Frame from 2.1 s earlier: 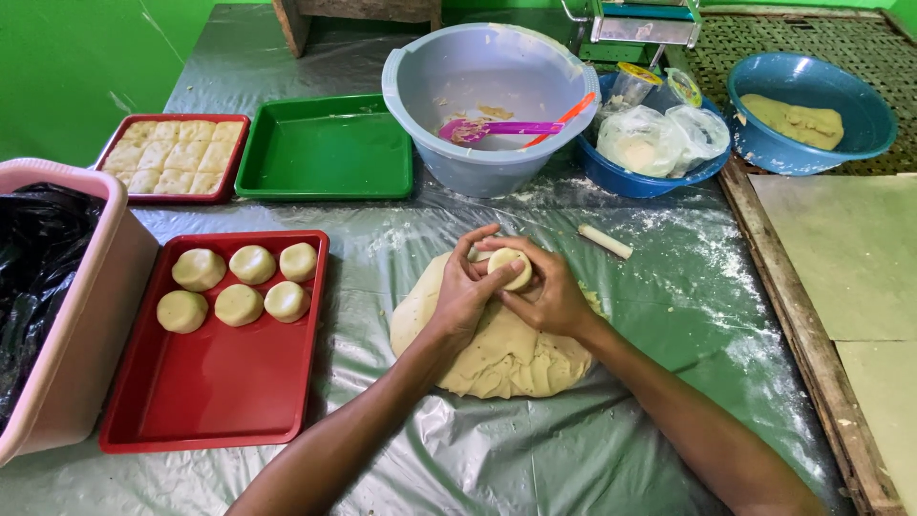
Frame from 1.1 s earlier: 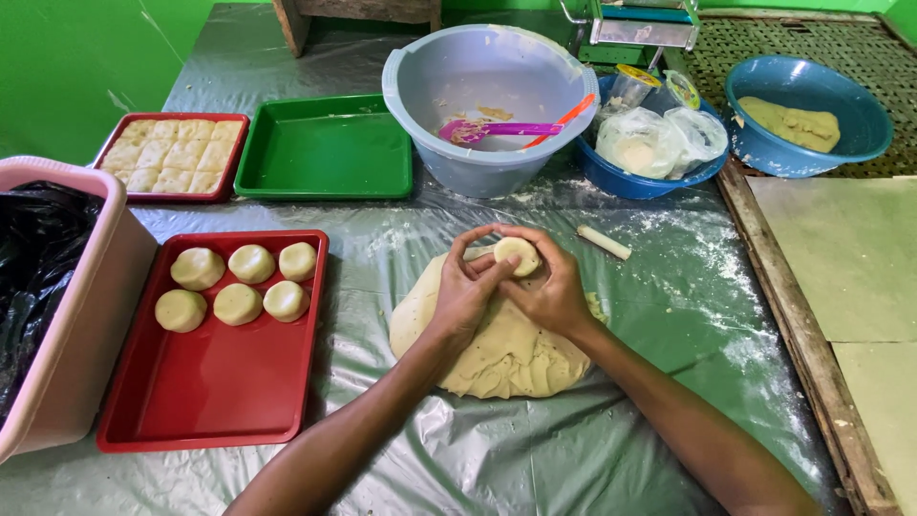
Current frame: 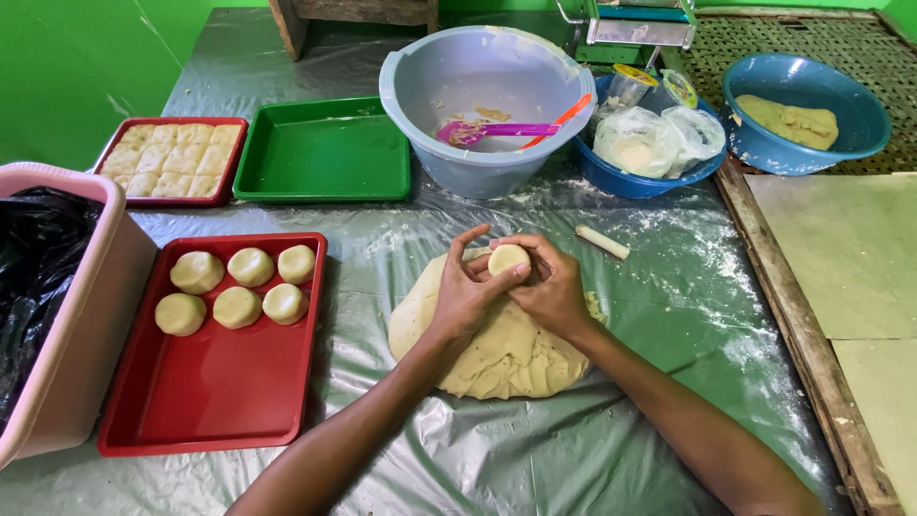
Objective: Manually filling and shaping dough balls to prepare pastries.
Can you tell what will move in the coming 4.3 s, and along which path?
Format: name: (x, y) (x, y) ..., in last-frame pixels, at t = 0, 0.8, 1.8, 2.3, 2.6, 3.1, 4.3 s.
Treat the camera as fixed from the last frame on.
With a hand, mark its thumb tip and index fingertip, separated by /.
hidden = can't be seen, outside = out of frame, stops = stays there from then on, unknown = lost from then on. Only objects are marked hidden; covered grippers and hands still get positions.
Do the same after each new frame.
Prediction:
left hand: (525, 272)/(485, 227) (517, 262)/(471, 224) (510, 262)/(512, 256) (515, 269)/(517, 259) stops

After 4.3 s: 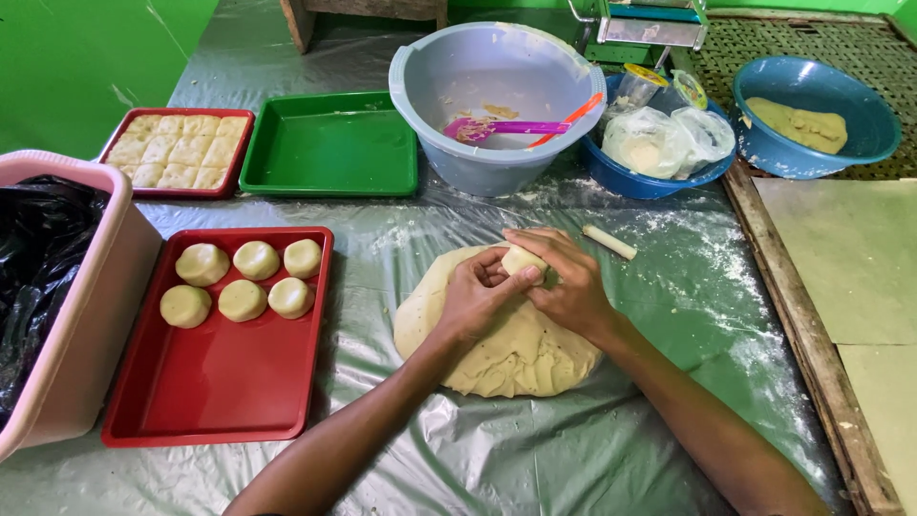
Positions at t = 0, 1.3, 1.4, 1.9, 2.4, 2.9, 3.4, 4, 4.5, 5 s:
round dough patty: (524, 264) (510, 255) (510, 256) (513, 263) (520, 277) (527, 282) (525, 271) (496, 266) outside outside
left hand: (538, 273)/(528, 257) (514, 256)/(521, 252) (517, 254)/(522, 251) (522, 255)/(522, 257) (530, 277)/(528, 266) (536, 279)/(531, 262) (535, 279)/(525, 257) (495, 289)/(481, 240) (512, 294)/(513, 259) (515, 298)/(516, 275)
right hand: (513, 262)/(508, 235) (530, 251)/(510, 234) (531, 251)/(511, 235) (517, 295)/(506, 238) (519, 311)/(503, 261) (517, 317)/(505, 265) (529, 293)/(517, 251) (531, 262)/(534, 239) (122, 351)/(138, 343) (115, 391)/(113, 355)

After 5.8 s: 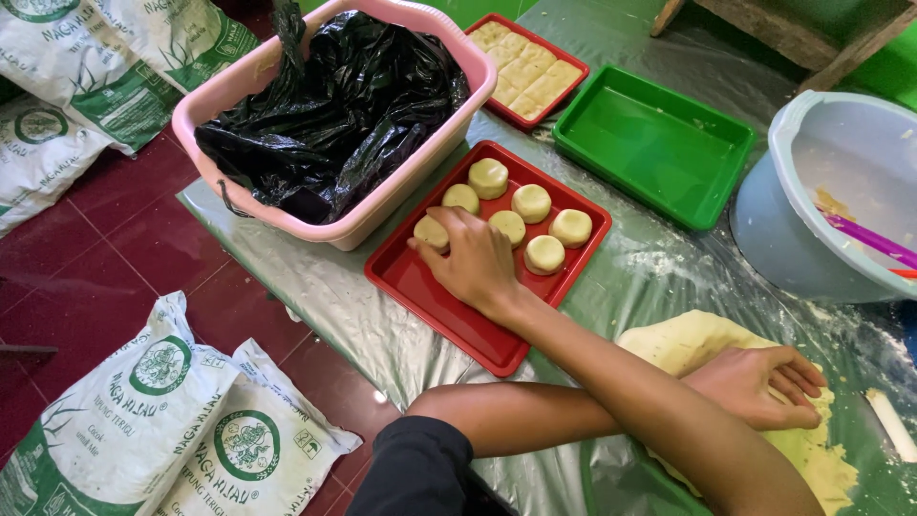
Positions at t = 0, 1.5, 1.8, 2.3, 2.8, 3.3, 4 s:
round dough patty: (433, 232) outside stops
small lump of dough: hidden hidden hidden (889, 395) (908, 403) outside outside
left hand: (808, 425)/(814, 392) (857, 405)/(891, 402) (907, 451)/(907, 371) (904, 473)/(907, 353) (890, 469)/(873, 352) (914, 482)/(874, 369) (910, 473)/(861, 370)
right hand: (419, 242)/(430, 213) (901, 400)/(899, 361) (870, 396)/(882, 357) (864, 403)/(882, 363) (896, 424)/(899, 376) outside outside

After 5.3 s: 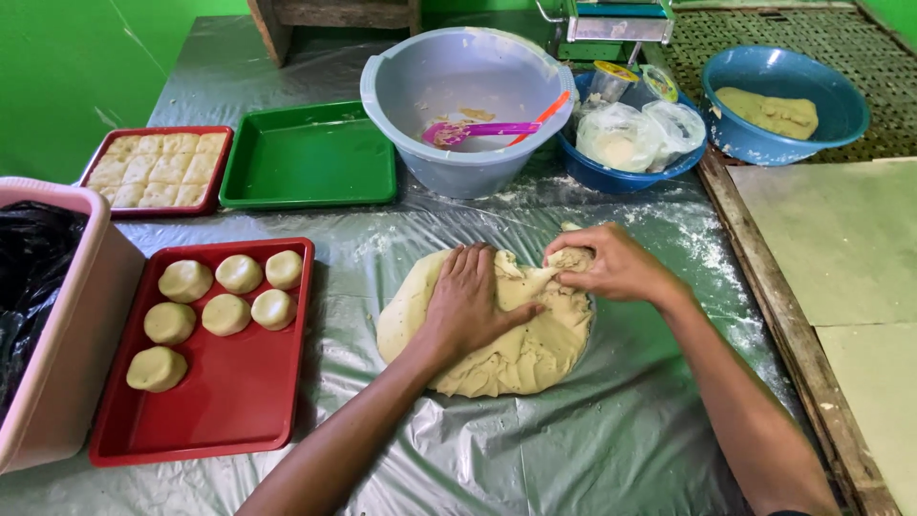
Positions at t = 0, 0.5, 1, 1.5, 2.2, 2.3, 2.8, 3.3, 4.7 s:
small lump of dough: (569, 261) (558, 232) (482, 261) (447, 267) (479, 252) (472, 256) (466, 273) (464, 273) (480, 272)
left hand: (539, 307)/(494, 256) (489, 253)/(472, 213) (509, 252)/(512, 241) (450, 218)/(458, 274) (446, 217)/(494, 236) (435, 211)/(487, 245) (478, 246)/(491, 249) (486, 259)/(488, 253) (513, 261)/(509, 277)
right hand: (562, 286)/(547, 264) (565, 230)/(549, 206) (491, 275)/(487, 231) (544, 253)/(540, 236) (528, 291)/(535, 275) (527, 291)/(534, 275) (537, 285)/(532, 273) (550, 275)/(532, 268) (505, 269)/(505, 261)

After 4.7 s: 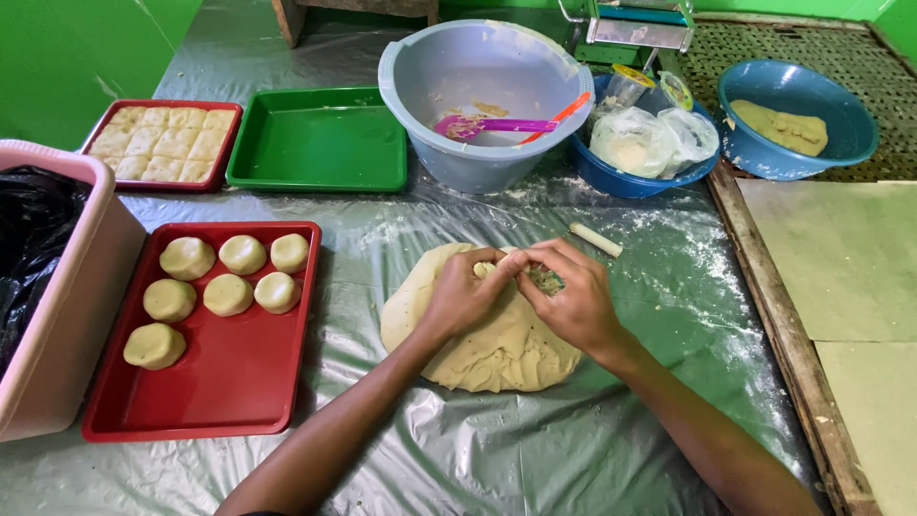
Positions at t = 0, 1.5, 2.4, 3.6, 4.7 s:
small lump of dough: (489, 269) (451, 259) (551, 287) (480, 283) hidden
left hand: (523, 260)/(517, 276) (482, 226)/(480, 267) (475, 235)/(548, 290) (496, 248)/(511, 254) (452, 225)/(518, 284)
right hand: (514, 268)/(515, 260) (541, 266)/(537, 253) (518, 272)/(522, 251) (480, 265)/(488, 210) (497, 262)/(496, 250)

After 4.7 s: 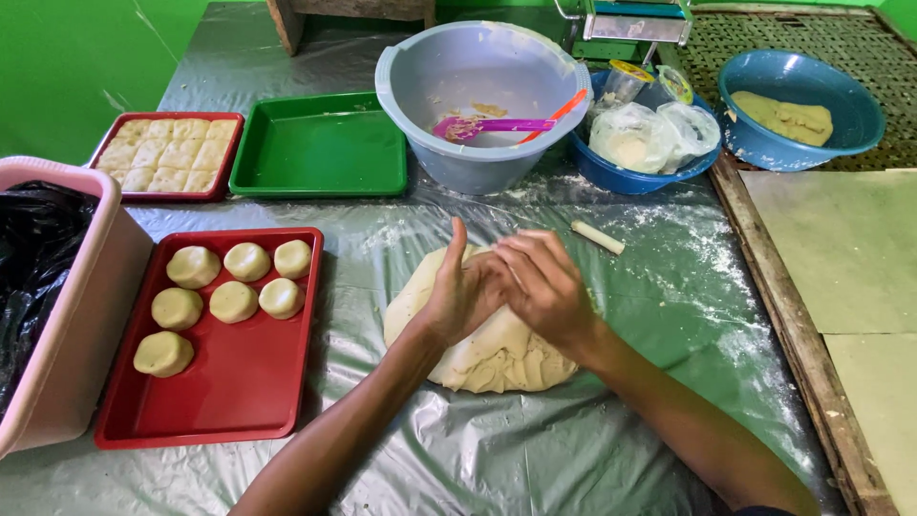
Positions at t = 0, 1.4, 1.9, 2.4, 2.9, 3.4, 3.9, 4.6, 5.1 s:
small lump of dough: hidden (461, 260) (499, 252) (577, 266) (482, 291) (468, 280) (455, 270) (570, 273) (487, 282)
left hand: (451, 224)/(518, 282) (495, 230)/(481, 278) (441, 216)/(512, 233) (480, 232)/(533, 253) (501, 252)/(512, 229) (483, 223)/(478, 286) (451, 221)/(456, 272) (467, 230)/(523, 252) (475, 235)/(512, 221)
right hand: (496, 260)/(495, 248) (527, 242)/(511, 207) (486, 271)/(487, 222) (543, 225)/(546, 279) (457, 306)/(463, 241) (510, 239)/(506, 202) (507, 246)/(495, 216) (528, 239)/(539, 283) (481, 283)/(465, 262)

